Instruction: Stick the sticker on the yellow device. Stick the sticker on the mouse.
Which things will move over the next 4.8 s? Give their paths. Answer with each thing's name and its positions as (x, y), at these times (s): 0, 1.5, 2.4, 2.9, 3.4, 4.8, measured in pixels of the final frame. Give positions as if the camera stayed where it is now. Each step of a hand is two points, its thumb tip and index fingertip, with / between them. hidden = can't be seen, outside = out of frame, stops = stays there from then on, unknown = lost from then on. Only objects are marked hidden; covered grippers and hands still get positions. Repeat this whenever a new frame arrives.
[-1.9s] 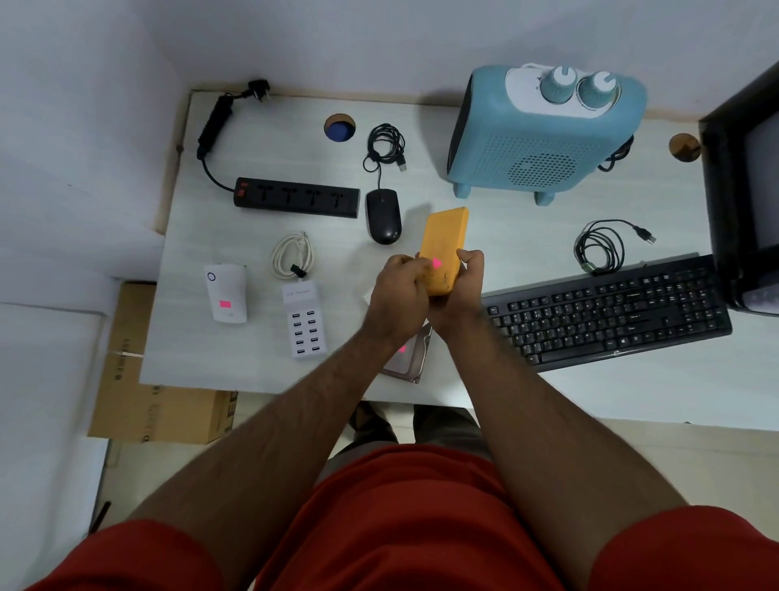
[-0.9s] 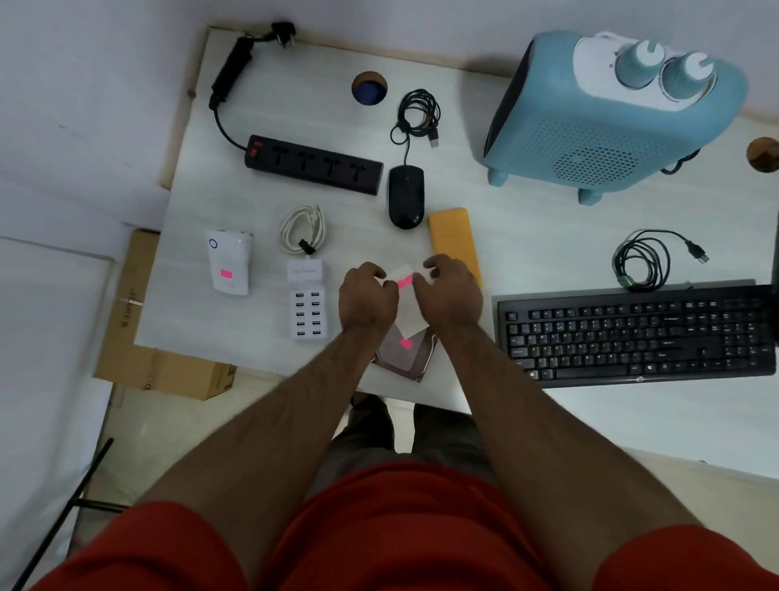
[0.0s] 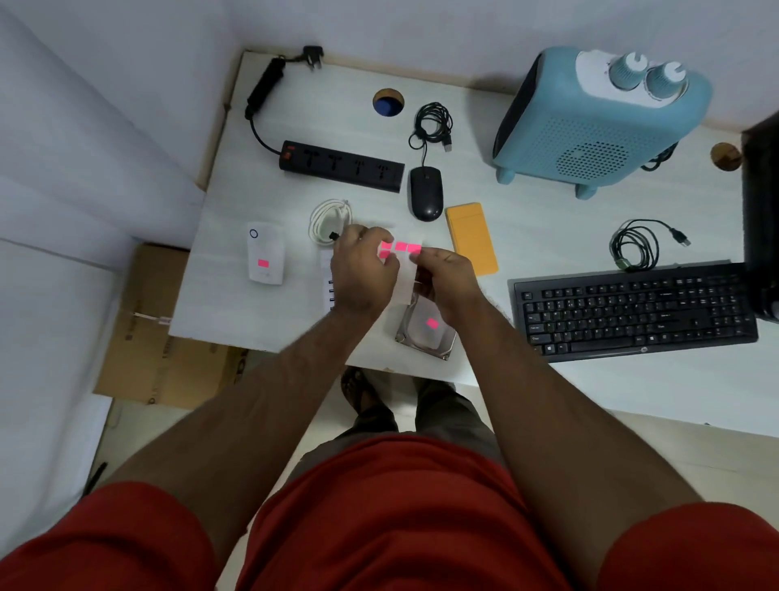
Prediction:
white sticker sheet: (403, 271) (448, 257) (426, 234) stops
black wired mouse: (426, 193) (426, 193) (427, 180) (440, 173) (434, 157) (434, 159)
pink sticker: (385, 249) hidden hidden hidden hidden (427, 166)
pink sticker: (415, 249) (436, 248) (391, 254) stops
left hand: (388, 256)/(390, 241) (428, 231)/(430, 239) (406, 188)/(412, 196) (413, 160)/(414, 169) (419, 167)/(420, 167) (415, 176)/(426, 159)
right hand: (411, 258)/(405, 260) (449, 256)/(450, 263) (414, 192)/(445, 181) (454, 174)/(429, 173) (444, 167)/(424, 164) (442, 161)/(424, 165)

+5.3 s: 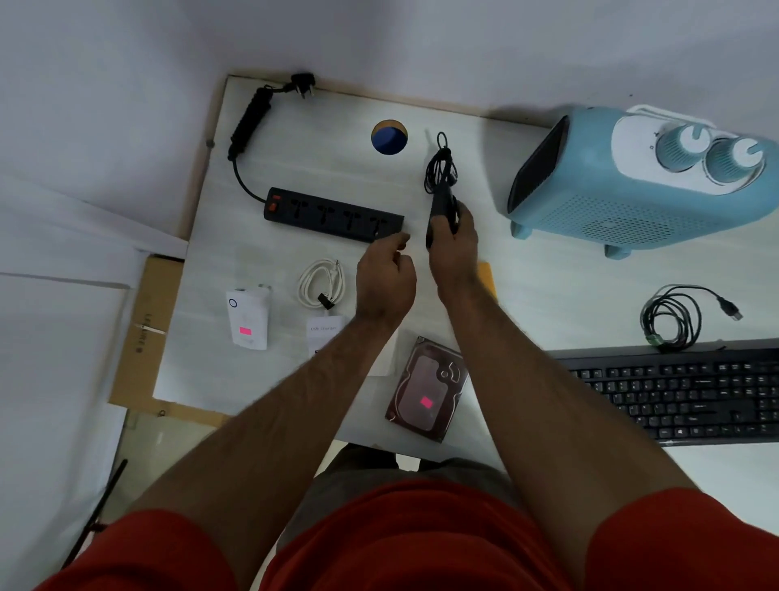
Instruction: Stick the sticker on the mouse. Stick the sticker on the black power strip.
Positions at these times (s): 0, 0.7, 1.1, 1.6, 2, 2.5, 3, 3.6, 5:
white sticker sheet: (386, 359) (386, 359) (376, 359) (370, 362) (371, 350) (374, 346) (377, 334) (361, 330) (383, 326)
black wired mouse: (442, 216) (431, 237) stops
pink sticker: (391, 334) (391, 334) (391, 334) (391, 334) (391, 334) (391, 334) (372, 315) (360, 299) hidden
pink sticker: (394, 326) (394, 326) (394, 326) (394, 326) (394, 326) (394, 326) (373, 308) (365, 289) (377, 303)
pink sticker: (381, 329) (381, 329) (381, 329) (381, 329) (381, 329) (381, 329) (384, 313) (373, 306) (388, 307)
left hand: (397, 258)/(402, 236) (376, 312)/(375, 298) (357, 339)/(357, 342) (357, 330)/(359, 324) (364, 329)/(365, 325) (386, 364)/(358, 346) (370, 344)/(359, 332) (359, 304)/(357, 293) (352, 288)/(357, 295)
right hand: (436, 221)/(442, 211) (413, 273)/(443, 245) (380, 327)/(398, 304) (381, 329)/(393, 307) (377, 327)/(390, 303) (387, 326)/(398, 307) (385, 316)/(415, 288) (368, 309)/(362, 296) (391, 306)/(407, 296)

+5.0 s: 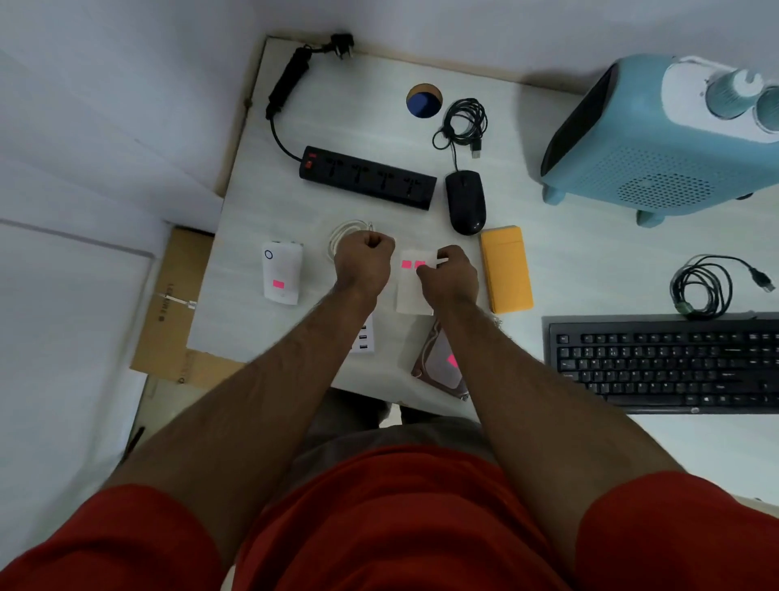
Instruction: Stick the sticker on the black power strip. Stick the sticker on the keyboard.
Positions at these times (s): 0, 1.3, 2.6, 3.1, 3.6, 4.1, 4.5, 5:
white sticker sheet: (414, 283) (405, 282) (405, 282) (405, 282) (405, 282) (405, 282) (412, 274) (416, 263)
black power strip: (368, 178) (340, 145) (330, 140) (341, 142) (345, 153) (358, 155) (364, 158) (364, 158)
pink sticker: (420, 263) (405, 249) hidden hidden hidden hidden (416, 262) (420, 256)
left hand: (387, 241)/(392, 248) (315, 144)/(322, 146) (310, 189)/(316, 166) (314, 197)/(329, 177) (327, 154)/(332, 160) (358, 181)/(365, 188) (397, 280)/(394, 266) (401, 274)/(392, 260)
right hand: (421, 265)/(437, 256) (342, 140)/(341, 163) (345, 134)/(320, 156) (350, 139)/(330, 159) (357, 178)/(369, 144) (393, 183)/(398, 167) (410, 281)/(439, 255) (412, 272)/(421, 263)

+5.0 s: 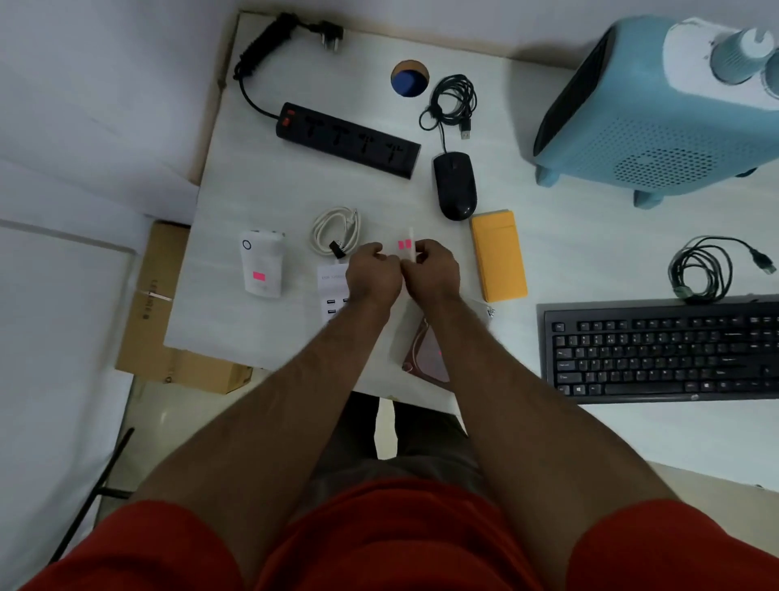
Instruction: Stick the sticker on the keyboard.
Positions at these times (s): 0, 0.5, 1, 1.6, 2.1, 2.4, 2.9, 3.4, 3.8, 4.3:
white sticker sheet: (404, 251) (432, 320) (477, 434) (569, 436) (527, 388) (497, 372) (466, 362) (487, 374) stops
black keyboard: (676, 350) (676, 350) (676, 350) (676, 350) (676, 350) (676, 350) (676, 350) (676, 350) (686, 342) (692, 347)
pink sticker: (400, 244) (426, 275) (471, 364) hidden hidden hidden hidden hidden hidden hidden
pink sticker: (408, 244) (438, 290) (488, 389) (556, 376) hidden hidden hidden (476, 345) stops
left hand: (389, 263)/(379, 248) (411, 299)/(422, 280) (468, 383)/(468, 371) (532, 374)/(532, 371) (503, 333)/(506, 328) (480, 311)/(485, 313) (443, 305)/(443, 316) (481, 321)/(475, 333) (536, 337)/(529, 346) (563, 339)/(558, 356)
right hand: (400, 261)/(410, 252) (430, 308)/(428, 307) (476, 397)/(469, 379) (536, 376)/(524, 361) (511, 339)/(509, 329) (494, 321)/(492, 313) (472, 332)/(477, 325) (507, 355)/(532, 342) (530, 369)/(593, 340) (556, 383)/(613, 345)

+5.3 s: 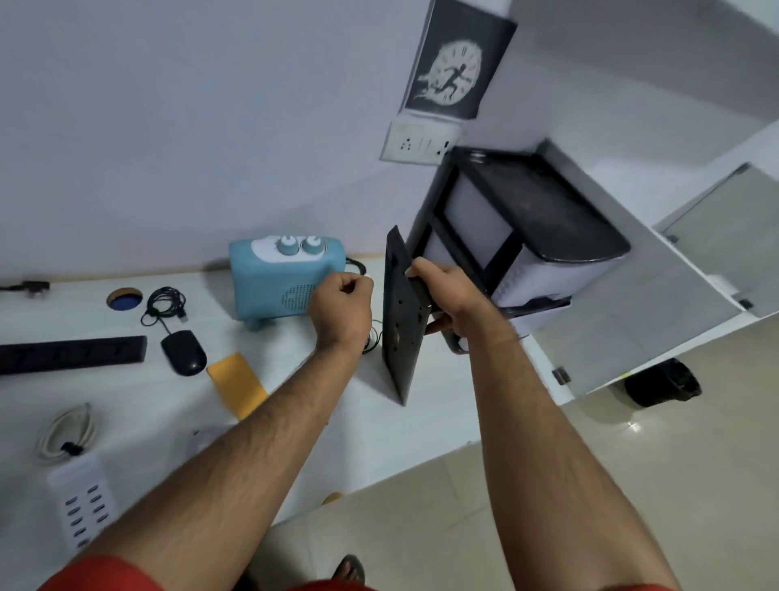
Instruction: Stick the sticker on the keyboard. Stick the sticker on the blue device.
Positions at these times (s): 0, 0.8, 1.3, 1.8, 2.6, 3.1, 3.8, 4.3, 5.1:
white sticker sheet: (211, 439) (211, 439) (211, 439) (211, 439) (211, 439) (211, 439) (211, 439) (211, 439) (237, 476)
black keyboard: (403, 314) (417, 316) (426, 307) (428, 307) (424, 302) (415, 311) (395, 369) (395, 395) (392, 394)
left hand: (364, 281)/(368, 290) (419, 282)/(424, 288) (420, 300)/(430, 272) (423, 307)/(436, 272) (418, 302)/(430, 279) (412, 308)/(435, 274) (323, 352)/(332, 353) (312, 395)/(317, 402) (226, 451)/(229, 451)
right hand: (411, 273)/(405, 288) (438, 263)/(426, 280) (450, 261)/(434, 276) (451, 259)/(436, 274) (444, 257)/(431, 274) (435, 262)/(425, 277) (328, 382)/(341, 358) (327, 430)/(326, 407) (265, 454)/(264, 453)

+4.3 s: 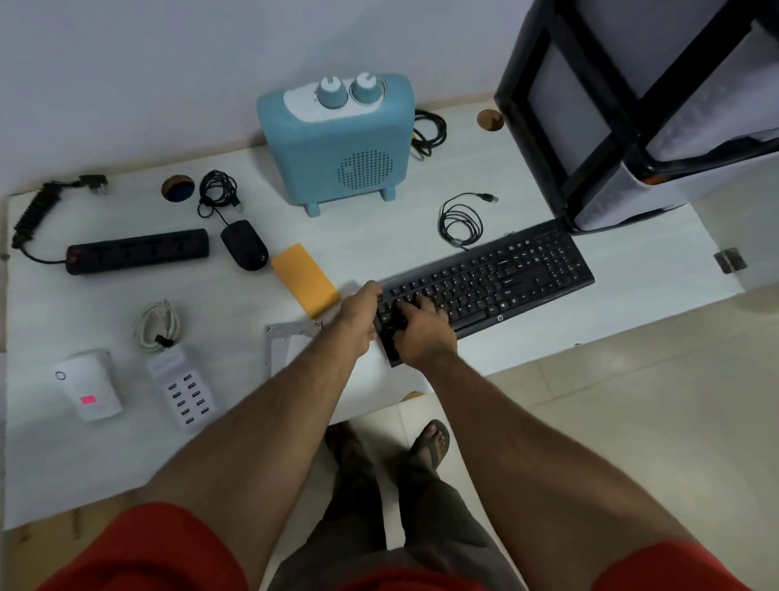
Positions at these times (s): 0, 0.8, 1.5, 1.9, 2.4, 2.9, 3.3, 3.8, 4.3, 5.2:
white sticker sheet: (293, 352) (306, 380) (306, 370) (301, 363) (291, 354) (295, 360) (298, 358) (298, 366) (307, 368) (307, 368)
blue fan heater: (338, 143) (338, 143) (338, 143) (338, 143) (338, 143) (338, 143) (338, 143) (338, 143) (338, 143) (351, 127)
pink sticker: hidden (306, 364) (292, 360) (280, 345) (259, 340) hidden hidden hidden hidden hidden
left hand: (381, 293)/(388, 300) (294, 353)/(298, 352) (300, 363)/(297, 347) (302, 340)/(301, 335) (289, 329)/(291, 328) (290, 330)/(290, 335) (283, 330)/(284, 336) (272, 345)/(277, 355) (277, 329)/(283, 339) (256, 143)/(251, 152)
right hand: (401, 332)/(400, 304) (334, 358)/(334, 355) (323, 357)/(320, 362) (313, 345)/(311, 344) (302, 340)/(308, 342) (300, 339)/(309, 343) (303, 339)/(307, 341) (305, 353)/(309, 355) (317, 339)/(332, 324) (293, 138)/(277, 92)

